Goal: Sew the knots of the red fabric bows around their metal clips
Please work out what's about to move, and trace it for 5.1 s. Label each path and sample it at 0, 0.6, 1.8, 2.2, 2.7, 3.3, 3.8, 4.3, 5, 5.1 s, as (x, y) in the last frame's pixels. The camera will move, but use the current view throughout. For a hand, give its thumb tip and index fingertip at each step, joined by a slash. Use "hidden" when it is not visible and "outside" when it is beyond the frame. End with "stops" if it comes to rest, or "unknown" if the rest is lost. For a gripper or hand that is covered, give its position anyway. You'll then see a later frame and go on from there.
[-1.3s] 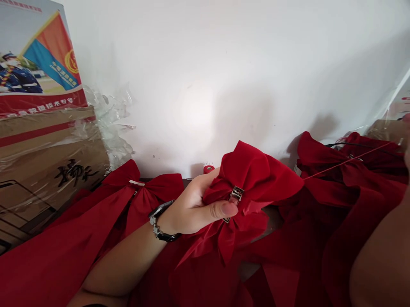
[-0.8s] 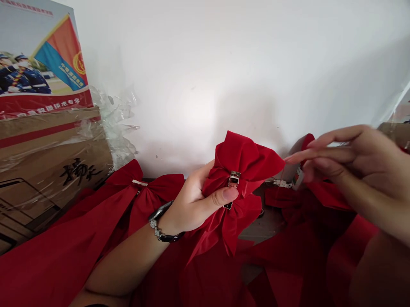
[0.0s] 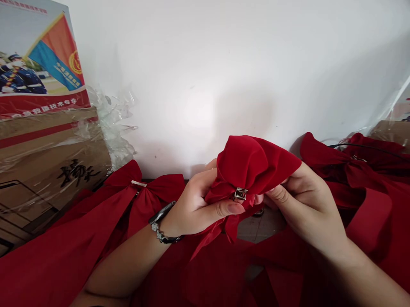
red fabric bow with metal clip: (245, 186) (249, 191) (249, 199) (250, 200) (250, 203) (249, 204) (248, 204) (248, 203) (248, 202) (250, 197)
left hand: (250, 212)/(252, 198) (254, 219)/(241, 206) (253, 217)/(240, 210) (250, 218)/(238, 212) (252, 223)/(231, 217) (247, 217)/(236, 215) (245, 214)/(233, 214) (244, 213)/(232, 210) (246, 213)/(237, 208) (250, 212)/(238, 206)
right hand: (264, 183)/(261, 190) (265, 192)/(267, 198) (266, 195)/(274, 210) (262, 194)/(273, 209) (267, 199)/(283, 217) (262, 197)/(274, 213) (262, 193)/(273, 210) (267, 195)/(271, 209) (261, 194)/(271, 210) (261, 194)/(268, 209)

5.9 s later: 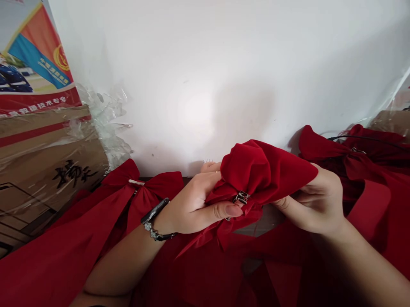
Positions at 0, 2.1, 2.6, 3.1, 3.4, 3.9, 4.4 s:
red fabric bow with metal clip: (249, 189) (246, 194) (241, 190) stops
left hand: (250, 216)/(235, 205) (246, 225)/(221, 209) unknown
right hand: (265, 189)/(277, 206) (254, 205)/(260, 223) (263, 197)/(269, 214) (267, 194)/(278, 218) (266, 194)/(276, 217) (267, 196)/(274, 217) (269, 197)/(277, 219)

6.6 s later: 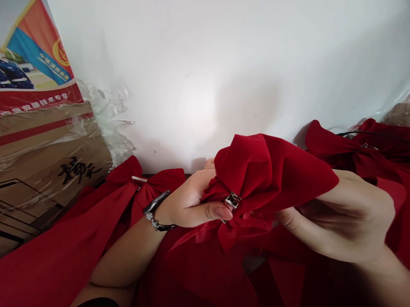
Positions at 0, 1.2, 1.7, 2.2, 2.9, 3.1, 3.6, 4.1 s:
red fabric bow with metal clip: (246, 193) (253, 189) (254, 194) (257, 199) (228, 174) (228, 172) (219, 171) (221, 181)
right hand: (273, 195)/(288, 215) (275, 196)/(285, 221) (280, 199)/(295, 225) (282, 203)/(306, 227) (236, 160)/(239, 163) (235, 161)/(241, 164) (237, 166)/(231, 161) (234, 164)/(232, 168)

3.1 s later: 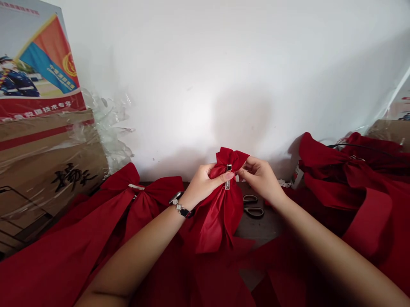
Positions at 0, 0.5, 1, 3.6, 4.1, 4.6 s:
red fabric bow with metal clip: (227, 182) (218, 180) (221, 190) (229, 186) stops
sewing needle with red thread: hidden hidden hidden hidden (258, 182) (250, 190)
left hand: (233, 174)/(231, 173) (228, 167)/(220, 171) (235, 181)/(229, 179) (227, 184)/(230, 170) (229, 183)/(232, 167) (227, 180)/(231, 169)
right hand: (234, 170)/(240, 174) (237, 176)/(230, 170) (233, 173)/(231, 177) unknown

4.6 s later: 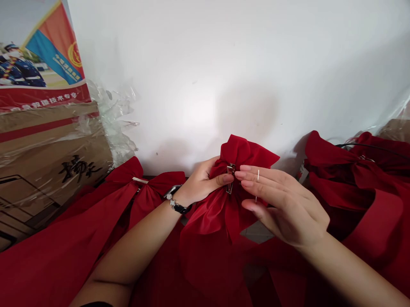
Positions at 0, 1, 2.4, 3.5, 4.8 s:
sewing needle with red thread: (257, 185) (237, 176) hidden hidden hidden
left hand: (232, 175)/(236, 165) (231, 175)/(231, 175) (235, 183)/(237, 155) (230, 183)/(240, 153) (226, 168)/(233, 148)
right hand: (242, 199)/(241, 186) (236, 196)/(228, 187) (231, 198)/(240, 198) (232, 193)/(242, 194) (244, 166)/(234, 168)

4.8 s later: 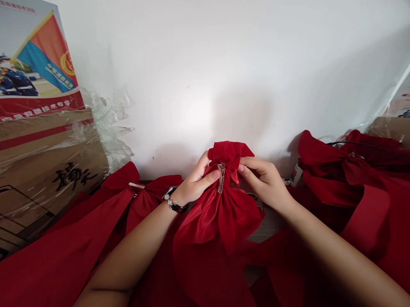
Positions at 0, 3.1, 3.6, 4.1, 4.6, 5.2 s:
red fabric bow with metal clip: (225, 181) (231, 187) (229, 186) (229, 184) (235, 186) (238, 192)
left hand: (220, 170)/(227, 151) (228, 180)/(239, 156) (222, 183)/(228, 151) (221, 184)/(224, 153) (233, 192)/(238, 165) (233, 200)/(240, 169)

